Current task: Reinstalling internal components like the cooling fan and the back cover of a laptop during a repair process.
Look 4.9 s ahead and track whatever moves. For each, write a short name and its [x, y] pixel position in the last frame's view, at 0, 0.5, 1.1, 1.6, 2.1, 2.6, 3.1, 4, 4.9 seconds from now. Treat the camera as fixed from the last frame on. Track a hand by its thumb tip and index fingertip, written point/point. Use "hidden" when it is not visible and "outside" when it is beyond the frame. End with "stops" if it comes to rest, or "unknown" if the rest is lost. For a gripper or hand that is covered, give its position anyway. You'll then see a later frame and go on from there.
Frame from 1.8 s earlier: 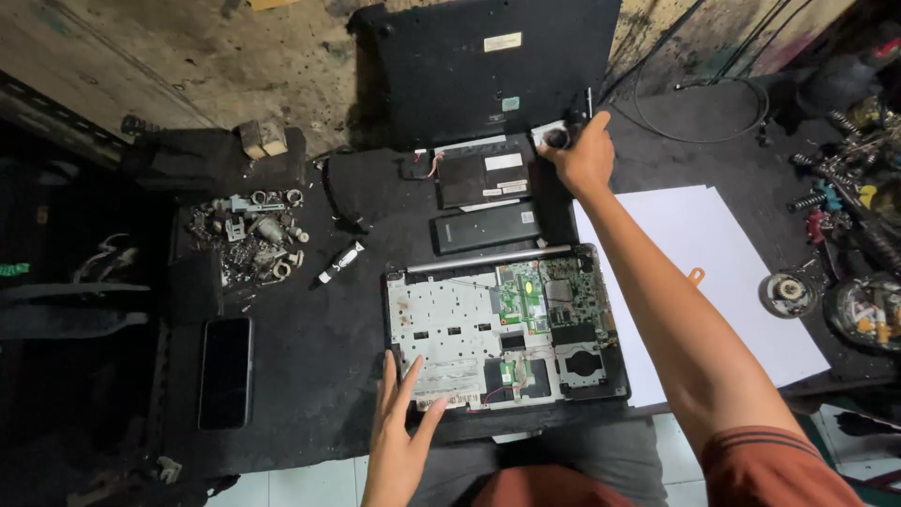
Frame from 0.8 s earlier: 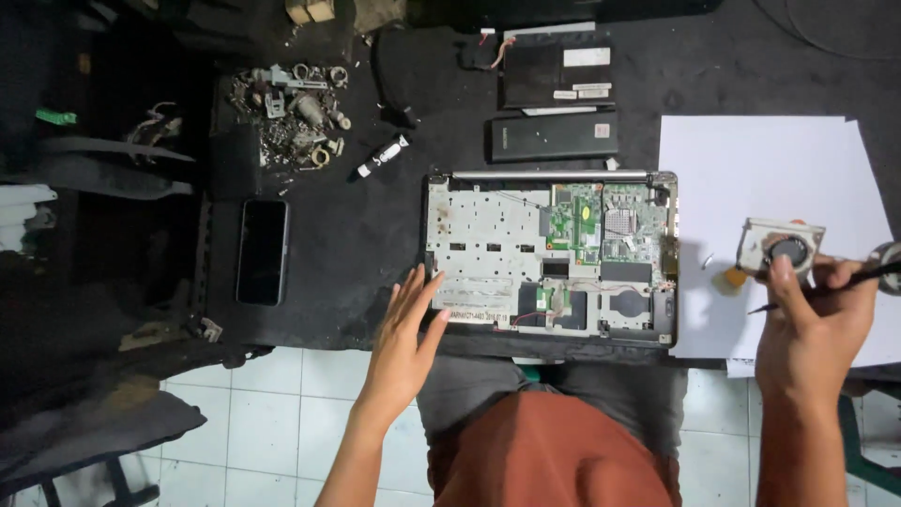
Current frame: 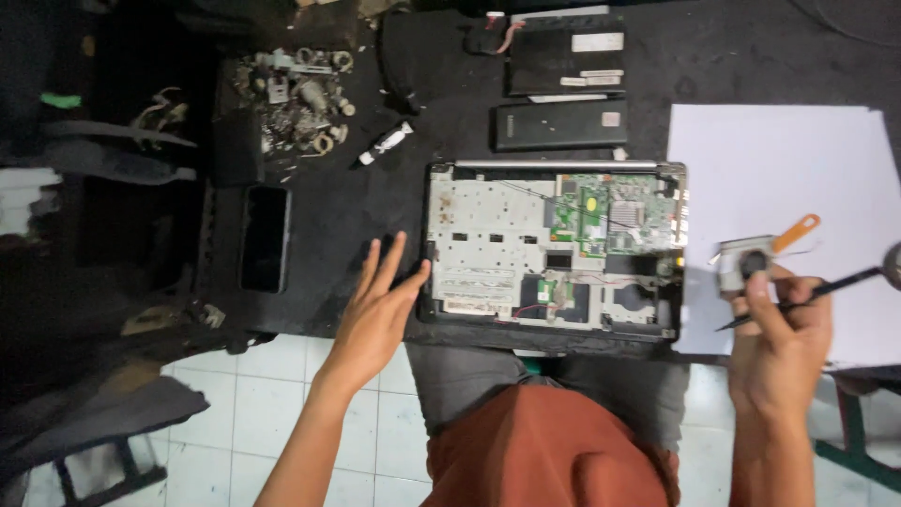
silver laptop cooling fan: [748, 265] [677, 327] [678, 324] [694, 304] [629, 296] [638, 294] [634, 293] [639, 296] [646, 297]
black precision screwdriver: [802, 297] [748, 350] [752, 350] [770, 324] [694, 288] [699, 275] [667, 275] [693, 285] [731, 297]
left hand: [412, 294]/[430, 265] [620, 300]/[626, 265] [644, 282]/[644, 278] [671, 388]/[677, 343] [658, 402]/[640, 381] [659, 398]/[653, 374] [660, 399]/[655, 374] [650, 398]/[661, 363] [645, 352]/[658, 328]
right hand: [753, 283]/[795, 305] [696, 338]/[730, 354] [699, 335]/[739, 353] [712, 317]/[745, 333] [643, 295]/[680, 304] [657, 296]/[693, 303] [635, 304]/[661, 282] [662, 291]/[680, 279] [679, 292]/[696, 290]

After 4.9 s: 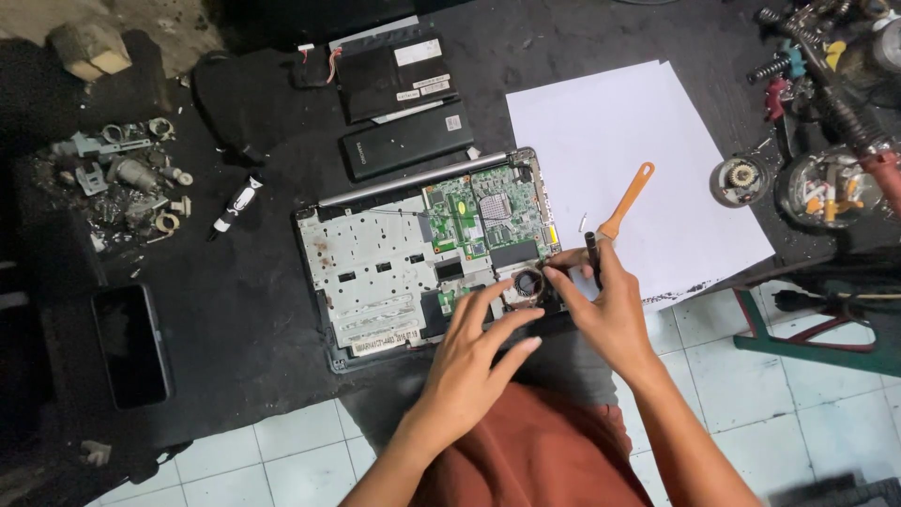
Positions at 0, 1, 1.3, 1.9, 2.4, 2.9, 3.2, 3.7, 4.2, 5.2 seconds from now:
black precision screwdriver: [594, 262] [577, 259] [581, 257] [568, 251] [567, 247] [580, 239] [566, 236] [559, 243] [553, 245] [549, 246]
left hand: [534, 341]/[541, 313] [538, 250]/[536, 254] [539, 249]/[532, 250] [531, 269]/[532, 256] [534, 270]/[532, 254] [534, 278]/[529, 257] [533, 280]/[528, 259] stops

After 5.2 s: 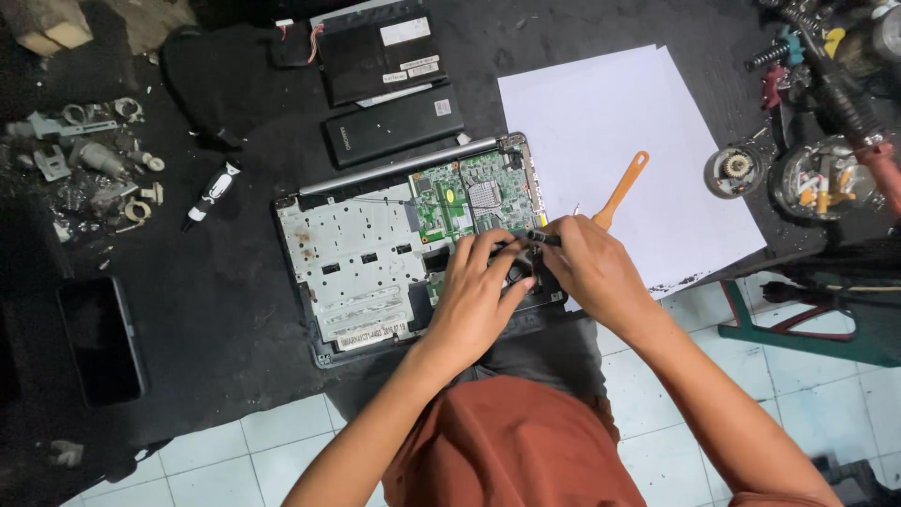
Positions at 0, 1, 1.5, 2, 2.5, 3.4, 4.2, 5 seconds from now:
black precision screwdriver: [543, 238] [658, 243] [655, 240] [673, 237] [593, 261] [602, 329] [637, 304] [578, 292]
left hand: [529, 279]/[519, 253] [440, 210]/[444, 194] [375, 128]/[374, 125] [358, 142]/[363, 144] [484, 315]/[496, 300] [500, 329]/[517, 322] [510, 308]/[518, 273] [508, 285]/[502, 252]
right hand: [546, 246]/[555, 246] [670, 215]/[653, 242] [667, 216]/[647, 240] [700, 213]/[648, 210] [586, 274]/[654, 208] [548, 323]/[670, 346] [599, 295]/[707, 317] [557, 296]/[608, 277]

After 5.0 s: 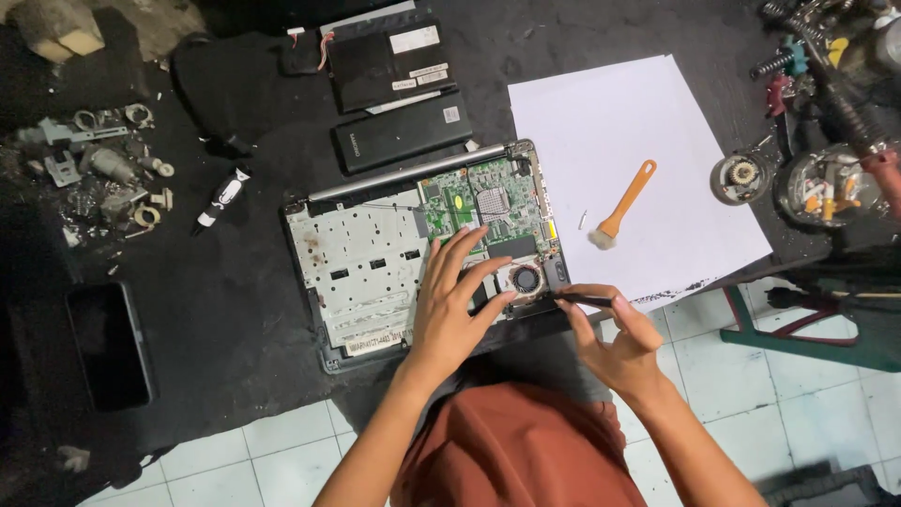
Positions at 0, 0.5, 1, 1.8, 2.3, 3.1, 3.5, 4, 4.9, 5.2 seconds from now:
black precision screwdriver: [586, 299] [580, 303] [579, 304] [574, 302] [581, 306] [574, 307] [577, 308] [643, 297] [619, 330] [614, 355]
right hand: [565, 303]/[616, 285] [567, 308]/[604, 296] [561, 307]/[605, 290] [571, 310]/[601, 300] [569, 315]/[611, 309] [576, 313]/[588, 303] [573, 308]/[581, 297] [607, 297]/[693, 301] [593, 327]/[708, 333] [572, 346]/[650, 337]

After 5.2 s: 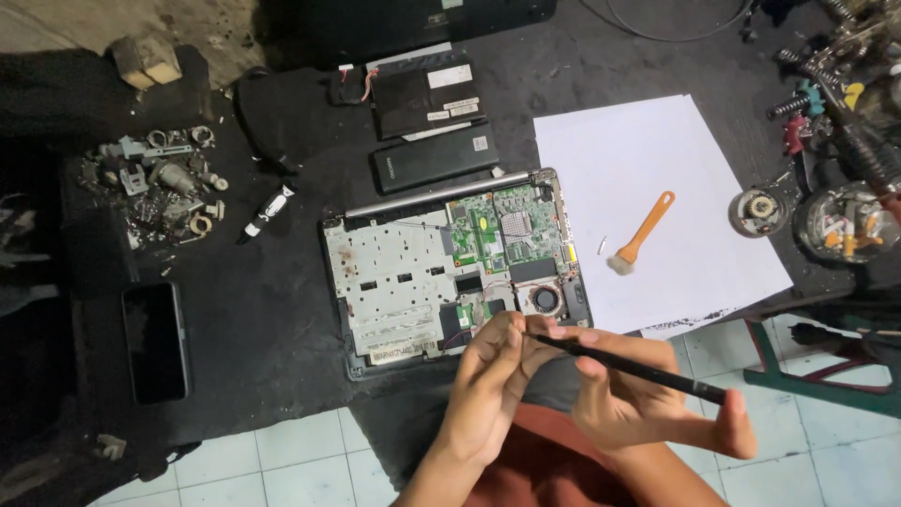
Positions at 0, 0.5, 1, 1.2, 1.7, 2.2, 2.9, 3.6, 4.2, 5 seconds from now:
black precision screwdriver: [629, 366] [626, 335] [579, 319] [562, 316] [528, 326] [510, 327] [531, 341] [531, 344] [528, 339] [541, 327]
left hand: [518, 330]/[532, 333] [526, 319]/[540, 329] [516, 304]/[516, 274] stops
right hand: [589, 356]/[665, 350] [592, 324]/[704, 366] [570, 331]/[641, 313] [555, 324]/[617, 304] [534, 329]/[563, 317] [531, 338]/[551, 321] [523, 341]/[547, 336] [531, 332]/[539, 331] [535, 332]/[545, 323] [537, 324]/[550, 320]

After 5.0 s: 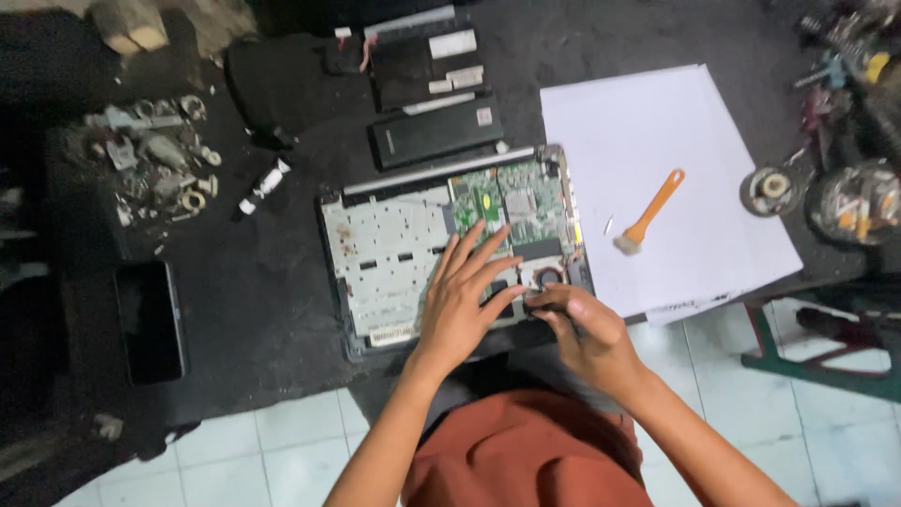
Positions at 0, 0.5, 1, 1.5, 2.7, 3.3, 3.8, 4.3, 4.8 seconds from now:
black precision screwdriver: [553, 306] [662, 277] [680, 216] [668, 210] [652, 219] stops
black laptop battery with cable: [428, 66] [428, 66] [428, 66] [428, 66] [420, 66] [444, 56] [394, 299] [399, 318] [391, 297]
left hand: [527, 286]/[522, 259] [527, 269]/[527, 264] [504, 308]/[509, 276] [430, 293]/[438, 268] [415, 286]/[426, 271] [401, 301]/[407, 286] [367, 336]/[370, 291] [341, 335]/[345, 306] [338, 320]/[332, 292]
right hand: [542, 306]/[556, 302] [634, 283]/[714, 244] [669, 239]/[705, 200] [663, 211]/[668, 199] [453, 44]/[495, 30] [516, 40]/[536, 45] [435, 390]/[420, 356] [417, 276]/[408, 266] [410, 267]/[401, 253]

